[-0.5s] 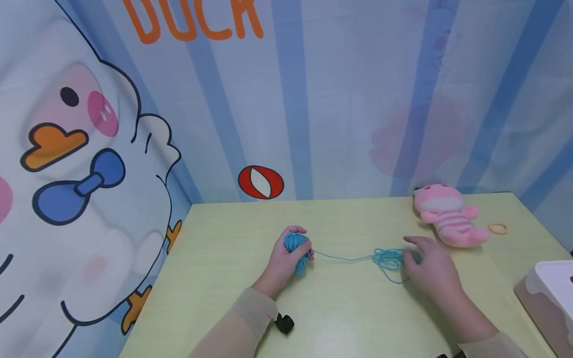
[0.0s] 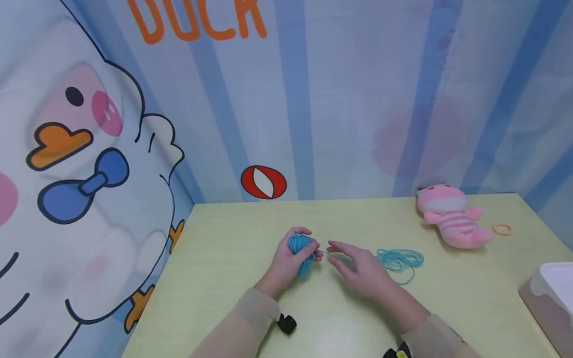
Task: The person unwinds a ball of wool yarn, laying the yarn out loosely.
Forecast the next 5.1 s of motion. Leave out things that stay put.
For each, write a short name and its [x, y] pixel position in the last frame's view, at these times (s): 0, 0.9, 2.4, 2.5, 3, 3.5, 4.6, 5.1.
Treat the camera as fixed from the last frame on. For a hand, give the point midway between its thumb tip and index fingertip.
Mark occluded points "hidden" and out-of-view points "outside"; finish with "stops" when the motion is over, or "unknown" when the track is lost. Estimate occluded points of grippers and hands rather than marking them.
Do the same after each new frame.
right hand: [326, 245] [368, 239] [362, 244] [343, 248] [315, 254] [345, 243] [409, 242] [377, 238]

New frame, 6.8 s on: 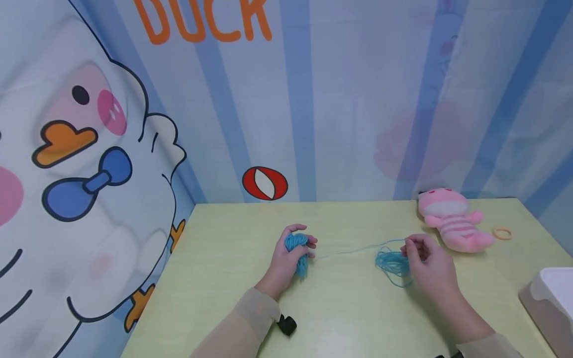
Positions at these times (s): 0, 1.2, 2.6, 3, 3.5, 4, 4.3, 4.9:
right hand: [395, 237] [324, 249] [381, 240] [400, 238] [418, 247] [389, 243] [341, 244] [329, 248]

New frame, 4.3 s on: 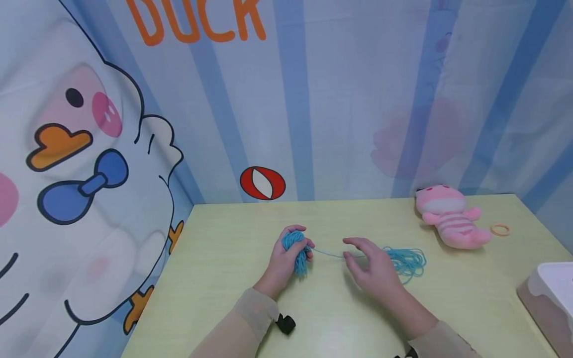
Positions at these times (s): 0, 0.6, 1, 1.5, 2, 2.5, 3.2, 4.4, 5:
right hand: [339, 242] [327, 247] [358, 240] [389, 237] [405, 239] [403, 245] [320, 245] [382, 238] [410, 244]

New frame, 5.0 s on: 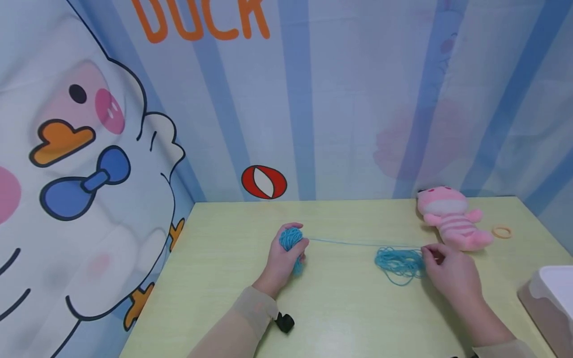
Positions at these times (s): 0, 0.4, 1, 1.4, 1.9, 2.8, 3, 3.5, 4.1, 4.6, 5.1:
right hand: [411, 245] [403, 242] [326, 238] [320, 242] [366, 237] [418, 245] [414, 247] [409, 244] [326, 242] [320, 245] [353, 238]

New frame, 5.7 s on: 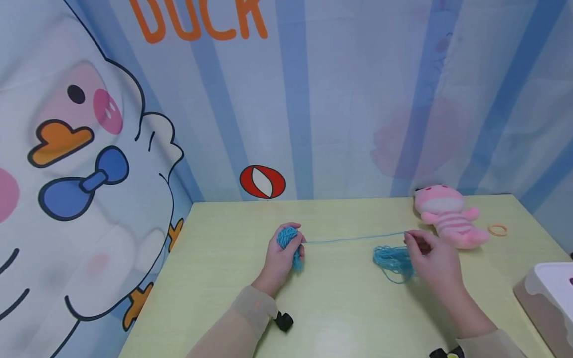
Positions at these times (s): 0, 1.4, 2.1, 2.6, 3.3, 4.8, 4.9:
right hand: [395, 232] [399, 242] [312, 237] [332, 236] [386, 231] [370, 240] [353, 241]

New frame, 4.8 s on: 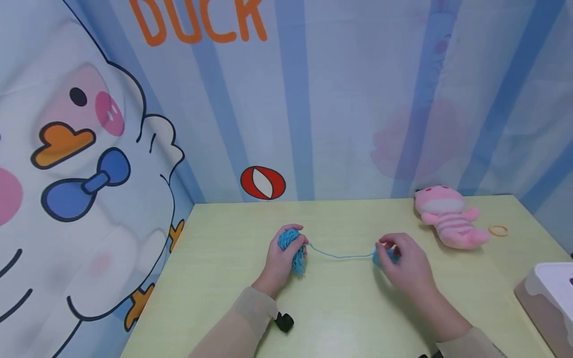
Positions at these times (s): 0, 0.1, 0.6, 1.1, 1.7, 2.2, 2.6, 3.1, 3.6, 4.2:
right hand: [370, 240] [353, 242] [312, 242] [325, 246] [370, 237] [399, 237] [407, 242] [403, 250] [357, 241] [321, 246]

